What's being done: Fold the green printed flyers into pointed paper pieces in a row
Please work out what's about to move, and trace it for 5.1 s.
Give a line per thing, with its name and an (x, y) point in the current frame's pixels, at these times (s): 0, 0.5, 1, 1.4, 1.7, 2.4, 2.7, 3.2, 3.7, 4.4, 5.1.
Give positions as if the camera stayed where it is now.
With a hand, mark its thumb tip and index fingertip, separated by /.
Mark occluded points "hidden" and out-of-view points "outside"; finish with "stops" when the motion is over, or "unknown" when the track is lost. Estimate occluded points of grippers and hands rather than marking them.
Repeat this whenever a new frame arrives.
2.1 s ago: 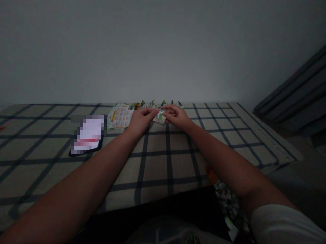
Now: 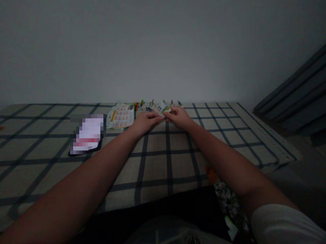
left hand: (165, 117)/(162, 121) (165, 118)/(158, 124) (163, 116)/(159, 124) (161, 112)/(158, 118) (160, 110)/(160, 115) unknown
right hand: (162, 114)/(164, 116) (162, 114)/(165, 117) (161, 116)/(165, 117) (162, 115)/(164, 116) (163, 114)/(165, 115) (161, 116)/(164, 118) (160, 117)/(165, 120) (163, 112)/(166, 113) (163, 113)/(166, 113) (161, 114)/(166, 115) (161, 119)/(158, 114)

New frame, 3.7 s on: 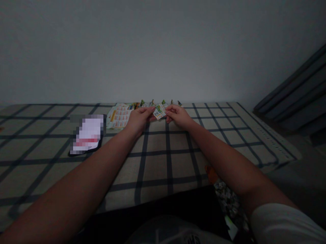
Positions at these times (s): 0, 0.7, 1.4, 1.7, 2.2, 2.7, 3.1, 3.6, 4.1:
left hand: (158, 107)/(156, 111) (160, 111)/(157, 114) (160, 113)/(159, 109) (161, 112)/(160, 111) (160, 117)/(163, 111) (162, 113)/(161, 108) (162, 112)/(160, 109) (163, 113)/(160, 112) (163, 114)/(160, 113)
right hand: (162, 112)/(165, 112) (161, 114)/(165, 115) (160, 119)/(157, 114) (160, 116)/(159, 114) (163, 109)/(163, 114) (162, 112)/(161, 109) (164, 112)/(162, 109) (165, 112)/(163, 110) (163, 114)/(162, 113)

